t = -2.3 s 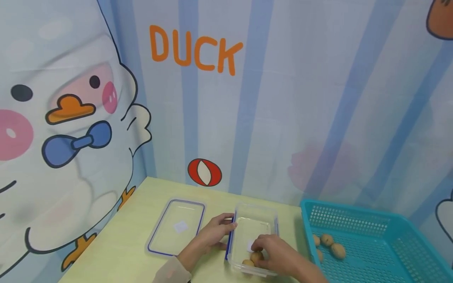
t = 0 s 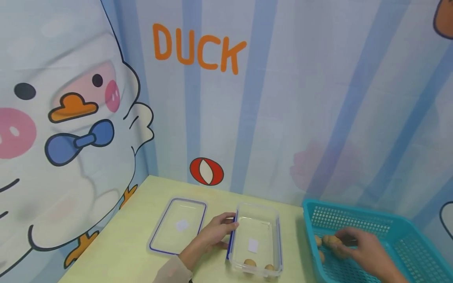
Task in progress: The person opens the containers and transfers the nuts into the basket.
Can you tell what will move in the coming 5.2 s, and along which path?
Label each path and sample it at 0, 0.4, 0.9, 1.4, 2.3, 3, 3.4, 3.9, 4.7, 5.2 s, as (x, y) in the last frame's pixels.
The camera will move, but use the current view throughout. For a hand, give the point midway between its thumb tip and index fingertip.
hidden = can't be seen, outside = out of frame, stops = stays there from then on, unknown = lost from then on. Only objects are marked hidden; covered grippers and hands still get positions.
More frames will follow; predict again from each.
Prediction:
walnut: (334, 241) (334, 243) (331, 247) (327, 252) stops
walnut: (250, 266) (250, 266) (250, 266) (250, 266) (249, 264) (248, 260) (254, 249) (286, 237) (341, 238) (343, 249)
right hand: (324, 232) (324, 234) (297, 223) (257, 236) (245, 252) (244, 250) (250, 240) (278, 230) (328, 230) (331, 237)

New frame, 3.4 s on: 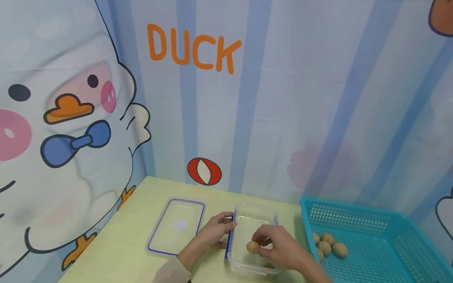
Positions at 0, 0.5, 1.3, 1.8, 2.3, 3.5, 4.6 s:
walnut: (253, 247) (284, 234) (338, 234) (341, 245) hidden (357, 276) (357, 276)
walnut: (269, 269) (269, 269) (269, 269) (269, 269) (269, 269) hidden (261, 253)
right hand: (249, 238) (276, 227) (325, 226) (329, 234) (321, 233) (261, 253) (254, 246)

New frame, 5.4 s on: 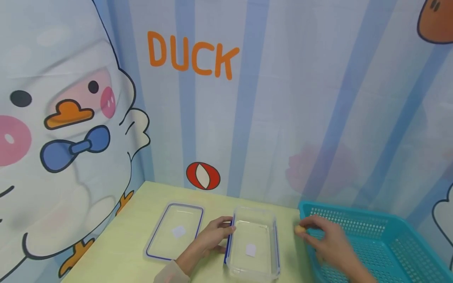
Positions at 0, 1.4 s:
walnut: (300, 230) (316, 234)

